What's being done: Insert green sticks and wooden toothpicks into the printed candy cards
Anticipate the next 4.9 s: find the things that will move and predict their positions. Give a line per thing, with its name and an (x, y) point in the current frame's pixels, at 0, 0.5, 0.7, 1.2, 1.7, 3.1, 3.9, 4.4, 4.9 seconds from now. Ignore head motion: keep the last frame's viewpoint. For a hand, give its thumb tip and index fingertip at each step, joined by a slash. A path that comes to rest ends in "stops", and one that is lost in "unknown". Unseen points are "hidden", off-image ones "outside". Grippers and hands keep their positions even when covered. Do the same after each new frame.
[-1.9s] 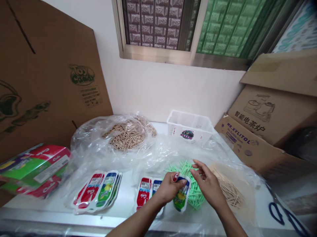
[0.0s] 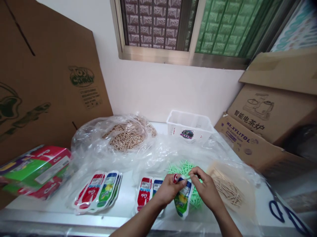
red and green printed candy card: (182, 195) (165, 190) (161, 189) (162, 189) (170, 188) (180, 179) (185, 178) (183, 176) (195, 161)
left hand: (189, 182)/(185, 188) (171, 176)/(165, 183) (168, 176)/(162, 183) (169, 176)/(163, 183) (180, 180)/(174, 180) (186, 184)/(186, 178) (187, 176)/(181, 185) (184, 172)/(182, 180) (198, 159)/(197, 165)
right hand: (190, 175)/(191, 178) (192, 181)/(191, 185) (184, 175)/(183, 177) (180, 169)/(179, 170) (189, 162)/(190, 159) (193, 177)/(189, 171) (220, 189)/(224, 187) (224, 183)/(222, 183) (226, 171)/(225, 177)

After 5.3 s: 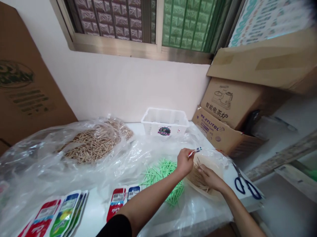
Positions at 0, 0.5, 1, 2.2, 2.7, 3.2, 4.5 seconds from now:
red and green printed candy card: (195, 151) (197, 150) (192, 150) (158, 177) (156, 175) (159, 181) (153, 207)
small bunch of wooden toothpicks: hidden (201, 163) hidden (158, 171) (154, 174) hidden (152, 174)
left hand: (193, 152)/(196, 152) (196, 153)/(198, 151) (191, 150)/(193, 151) (160, 176)/(160, 179) (156, 176)/(157, 181) (156, 191)/(160, 184) (152, 184)/(156, 189)
right hand: (198, 170)/(195, 169) (204, 158)/(200, 161) unknown

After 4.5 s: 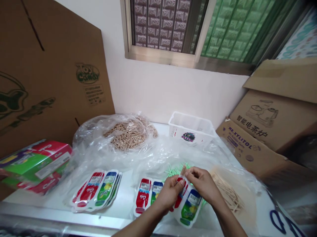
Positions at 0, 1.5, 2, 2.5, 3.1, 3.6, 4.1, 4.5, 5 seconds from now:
red and green printed candy card: (186, 201) (185, 204) (185, 202) (183, 189) (156, 188) (157, 186) (109, 189) (102, 193) (95, 189)
left hand: (187, 180)/(188, 186) (186, 184)/(189, 191) (185, 184)/(187, 191) (182, 185)/(183, 186) (154, 192)/(153, 184) (153, 197)/(150, 176) (105, 189)/(106, 186) (108, 186)/(107, 182) (137, 197)/(136, 199)
right hand: (187, 174)/(187, 179) (188, 174)/(185, 170) (189, 175)/(187, 175) (210, 168)/(205, 165) (169, 186)/(166, 184) (174, 182)/(170, 181) (160, 189)/(158, 183) (162, 197)/(161, 199) (160, 210)/(159, 207)

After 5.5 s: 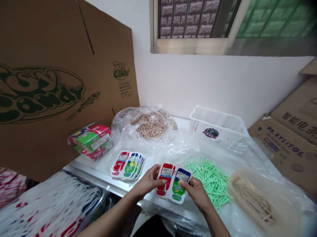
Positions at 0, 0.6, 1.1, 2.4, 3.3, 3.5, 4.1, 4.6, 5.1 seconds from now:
red and green printed candy card: (173, 182) (184, 175) (181, 171) (201, 152) (203, 158) (202, 163) (201, 169) (204, 175) (199, 182)
small bunch of green sticks: hidden hidden hidden (215, 158) (216, 169) (215, 167) (211, 172) (209, 168) (203, 168)
left hand: (168, 181)/(170, 174) (190, 172)/(188, 173) (186, 169)/(183, 170) (202, 149)/(203, 152) (206, 157)/(203, 162) (207, 167)/(202, 170) (198, 169)/(202, 169) (205, 177)/(206, 179) (207, 174)/(202, 178)
right hand: (181, 181)/(177, 178) (235, 180)/(233, 180) (215, 191)/(207, 186) (214, 156)/(207, 157) (215, 170)/(212, 172) (216, 171)/(211, 171) (213, 178)/(216, 185) (211, 174)/(204, 162) (207, 167)/(210, 174)

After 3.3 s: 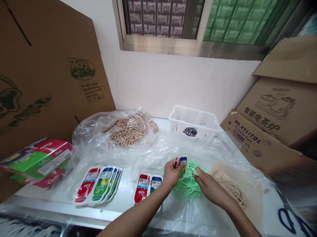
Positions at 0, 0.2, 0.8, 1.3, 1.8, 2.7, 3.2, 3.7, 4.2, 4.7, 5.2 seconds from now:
red and green printed candy card: (181, 165) (180, 171) (179, 178) (182, 183) (176, 196) (178, 197) (178, 196) (179, 198) stops
small bunch of green sticks: (195, 172) (193, 172) (190, 179) (187, 175) (181, 176) (182, 177) (183, 177) (184, 180) stops
left hand: (185, 163)/(182, 168) (186, 173)/(182, 177) (177, 177)/(181, 177) (184, 185)/(185, 187) (184, 184)/(180, 188) (184, 183)/(179, 188) (184, 183)/(182, 187) (184, 185)/(181, 189) (184, 185)/(181, 190) (186, 189)/(183, 195) (185, 188)/(184, 193)
right hand: (194, 175)/(191, 176) (193, 177)/(190, 176) (191, 185)/(195, 192) (190, 181)/(182, 169) (184, 175)/(188, 182) (185, 176)/(186, 179) (187, 176)/(187, 171) (188, 179)/(189, 178) (188, 177)/(189, 180) (188, 178)/(187, 179) (190, 177)/(188, 174)

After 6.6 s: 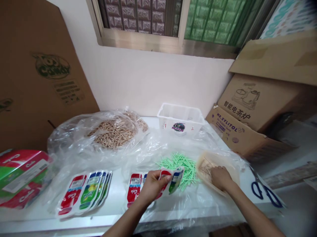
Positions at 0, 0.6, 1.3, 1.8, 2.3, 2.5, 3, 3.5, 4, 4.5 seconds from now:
red and green printed candy card: (169, 180) (169, 175) (192, 157) (206, 147) (197, 153) (192, 159) (182, 170) (180, 195) (179, 199) (177, 200)
small bunch of wooden toothpicks: hidden hidden (201, 155) (210, 158) (201, 164) (200, 159) (189, 169) (183, 164) (176, 163) (176, 165)
left hand: (172, 177)/(167, 185) (172, 168)/(169, 175) unknown
right hand: (215, 177)/(212, 175) (217, 169)/(213, 166) (207, 163)/(207, 165) (211, 155)/(208, 157) (204, 161)/(198, 164) (201, 166)/(197, 164) (195, 175)/(185, 167) (186, 170)/(180, 164) (180, 170)/(181, 173) (180, 170)/(180, 171)

